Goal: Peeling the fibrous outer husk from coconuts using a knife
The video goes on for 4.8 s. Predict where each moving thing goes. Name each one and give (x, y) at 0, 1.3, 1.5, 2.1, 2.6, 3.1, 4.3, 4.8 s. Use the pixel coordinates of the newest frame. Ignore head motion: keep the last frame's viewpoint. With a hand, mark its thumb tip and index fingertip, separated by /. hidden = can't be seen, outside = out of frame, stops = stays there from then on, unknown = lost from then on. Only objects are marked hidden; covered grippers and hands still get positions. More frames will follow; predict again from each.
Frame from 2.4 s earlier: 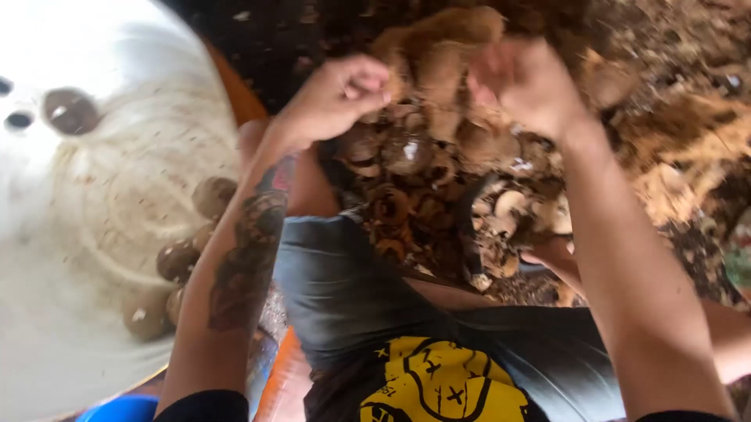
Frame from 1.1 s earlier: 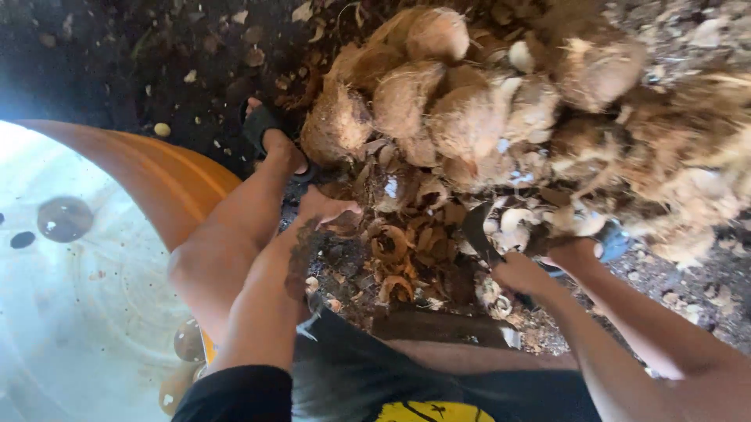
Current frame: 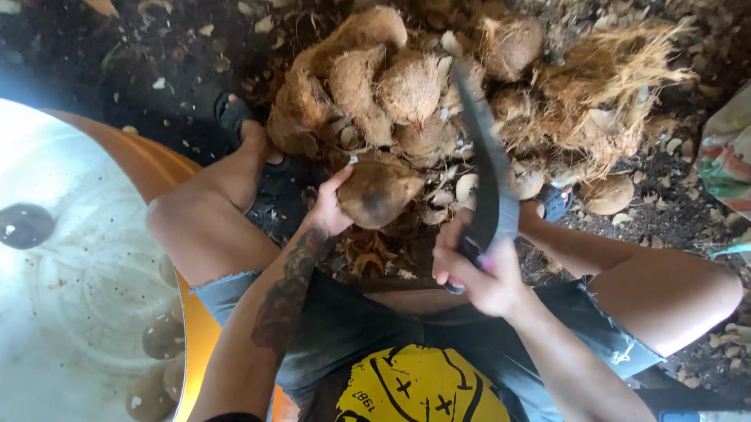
brown coconut: (378, 191) (361, 188) (360, 189) (348, 172) (356, 180) (374, 181) (378, 229) (389, 208)
curved knife with patterned handle: (490, 188) (441, 219) (426, 219) (460, 219) (438, 207) (421, 206) stops
left hand: (352, 162)/(373, 166) (341, 158)/(358, 166) (337, 152)/(357, 160) (314, 150)/(344, 148) (327, 153)/(361, 157) (343, 150)/(381, 158) (387, 240)/(419, 175) (386, 190)/(401, 175)
right hand: (436, 252)/(442, 261) (426, 251)/(430, 254) (429, 260)/(432, 266) (456, 251)/(461, 262) (456, 234)/(459, 223) (439, 169)/(433, 184) (454, 138)/(404, 184) (692, 120)/(652, 122)

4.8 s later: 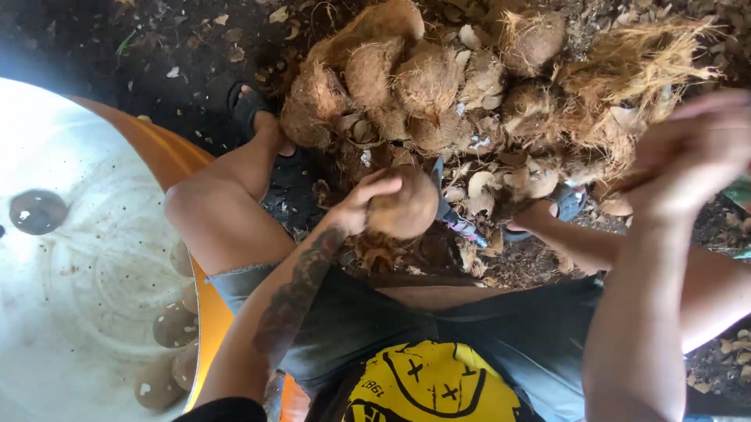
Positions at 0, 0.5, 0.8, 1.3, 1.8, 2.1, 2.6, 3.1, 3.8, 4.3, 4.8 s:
brown coconut: (402, 203) (404, 189) (411, 194) (405, 186) (408, 199) (393, 173) (389, 181) (393, 182) (399, 185) (417, 204) (418, 216)
left hand: (401, 184)/(415, 170) (401, 167)/(392, 172) (410, 167)/(410, 174) (378, 169)/(414, 160) (392, 181)/(409, 169) (362, 151)/(395, 153) (356, 159)/(407, 163) (368, 155)/(398, 161) (387, 163)/(407, 172) (418, 229)/(418, 164) (422, 254)/(417, 180)
right hand: (727, 118)/(682, 120) (405, 211)/(404, 204) (417, 202)/(415, 189) (596, 111)/(582, 121) (475, 180)/(478, 181) (419, 203)/(438, 168) (500, 150)/(504, 153) (434, 193)/(427, 185) (435, 198)/(419, 191) (457, 177)/(453, 173) (429, 204)/(422, 202)

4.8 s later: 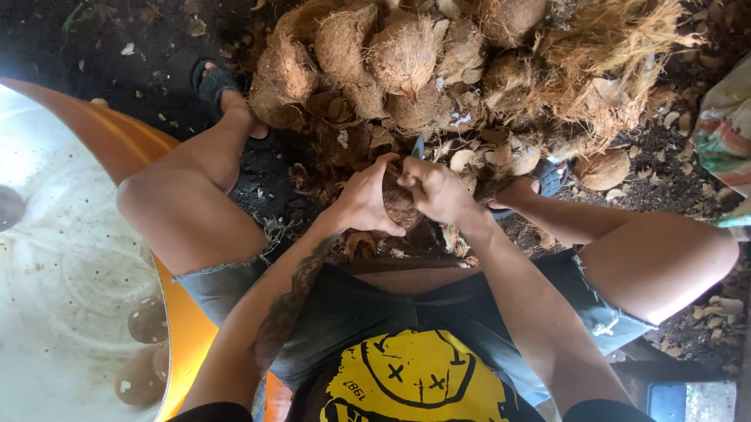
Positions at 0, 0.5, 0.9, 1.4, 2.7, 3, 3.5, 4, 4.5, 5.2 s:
brown coconut: (399, 197) (404, 191) (400, 186) (389, 180) (363, 158) (356, 146) (303, 138) (334, 143) (347, 148) (356, 155)
curved knife with patterned handle: (419, 155) (419, 155) (419, 155) (419, 155) (419, 155) (419, 155) (417, 190) (419, 183) (429, 162) (419, 220)
left hand: (404, 237)/(397, 160) (396, 227)/(402, 147) (400, 222)/(403, 147) (399, 213)/(387, 148) (327, 148)/(365, 132) (321, 133)/(354, 118) (257, 105)/(298, 99) (290, 115)/(329, 115) (316, 113)/(346, 124) (329, 123)/(346, 135)
right hand: (411, 185)/(403, 182) (408, 172)/(409, 163) (441, 170)/(449, 165) (421, 171)/(418, 163) (667, 31)/outside (592, 49)/(634, 12) (434, 228)/(444, 201) (429, 218)/(437, 205) (423, 221)/(423, 241) (408, 265)/(402, 260)

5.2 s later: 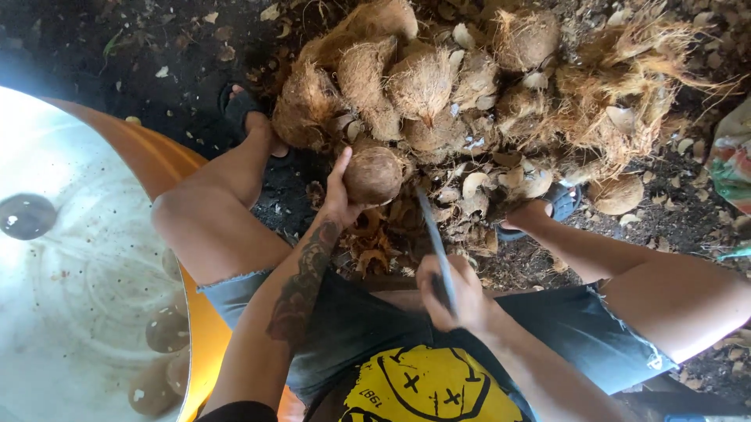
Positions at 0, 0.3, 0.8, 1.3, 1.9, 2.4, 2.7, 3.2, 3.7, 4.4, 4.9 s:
curved knife with patterned handle: (435, 240) (432, 230) (428, 223) (431, 210) (443, 220) (417, 220) (422, 225) (554, 292) (515, 250) (548, 257) (484, 223)
left hand: (349, 144)/(364, 155) (355, 144)/(372, 151) (355, 138)/(369, 150) (345, 142)/(373, 149) (337, 142)/(369, 144) (357, 147)/(383, 153) (347, 151)/(383, 148) (348, 142)/(372, 155) (352, 145)/(374, 155) (347, 154)/(386, 161) (362, 156)/(379, 162)
right hand: (422, 283)/(416, 279) (422, 278)/(420, 277) (423, 278)/(420, 287) (430, 262)/(432, 258) (433, 260)/(429, 257) (423, 268)/(423, 269) (398, 294)/(408, 283) (419, 257)/(419, 243) (449, 274)/(445, 275) (441, 293)/(456, 296) (438, 278)/(436, 283)

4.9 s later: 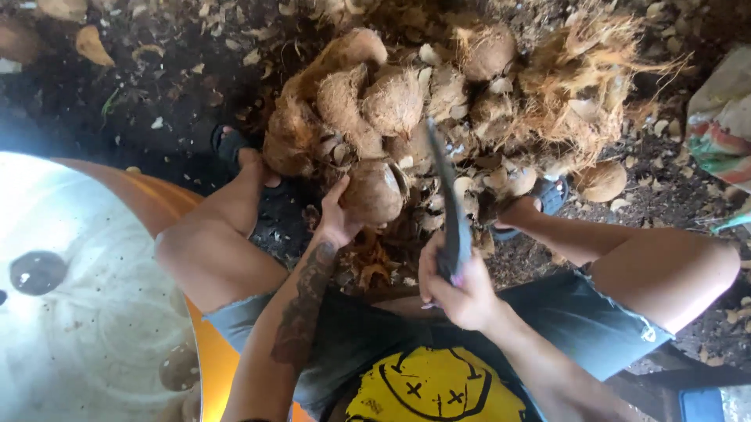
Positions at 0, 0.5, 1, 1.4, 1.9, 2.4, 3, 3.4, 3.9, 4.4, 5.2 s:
brown coconut: (373, 193) (354, 193) (358, 192) (361, 191) (361, 190) (358, 191) (363, 194) (355, 189) (353, 187) (352, 185) (358, 191)
curved knife with patterned handle: (453, 213) (429, 221) (401, 222) (410, 220) (426, 238) (425, 233) (412, 228) (532, 284) (484, 200) (434, 212) (519, 258)
left hand: (348, 173)/(366, 178) (316, 163)/(355, 162) (341, 169)/(353, 172) (337, 169)/(357, 171) (333, 163)/(361, 167) (331, 164)/(360, 172) (341, 170)/(359, 174) (327, 168)/(349, 168) (326, 165)/(351, 168) (319, 164)/(334, 162) (343, 169)/(350, 176)
right hand: (428, 276)/(426, 280) (424, 259)/(422, 254) (410, 272)/(408, 272) (400, 293)/(399, 281) (429, 269)/(426, 275) (419, 257)/(429, 253) (423, 273)/(423, 275) (435, 270)/(451, 302) (429, 265)/(434, 273) (429, 249)/(427, 267) (423, 267)/(428, 271)

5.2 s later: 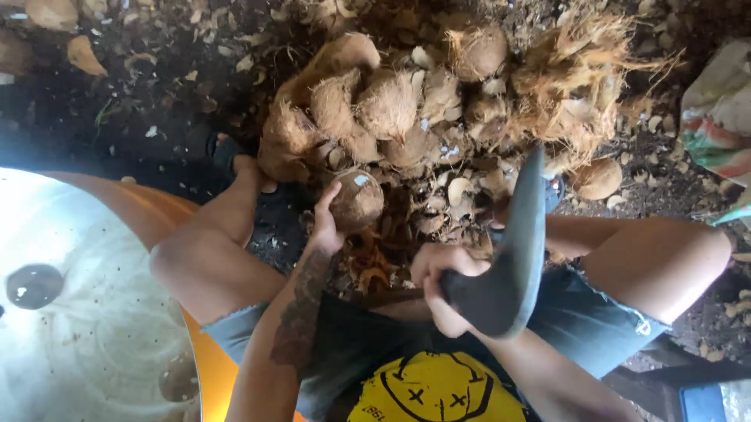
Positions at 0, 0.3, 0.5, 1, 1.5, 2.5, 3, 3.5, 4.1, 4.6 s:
curved knife with patterned handle: (516, 264) (415, 228) (444, 209) (417, 228) (402, 225) (472, 216) (437, 235) (439, 224) (435, 239) (407, 232)
left hand: (338, 180)/(346, 185) (311, 178)/(336, 168) (342, 185)/(347, 184) (345, 178)/(366, 178) (344, 180)/(364, 185) (339, 185)/(356, 187) (327, 178)/(350, 182) (314, 178)/(342, 173) (313, 184)/(345, 176) (323, 183)/(337, 167)
right hand: (421, 276)/(425, 281) (417, 273)/(420, 288) (421, 278)/(417, 285) (420, 292)/(417, 293) (437, 264)/(432, 271) (433, 289)/(436, 295) (434, 275)/(431, 270) (438, 271)/(441, 284) (426, 282)/(424, 282) (406, 274)/(405, 276)

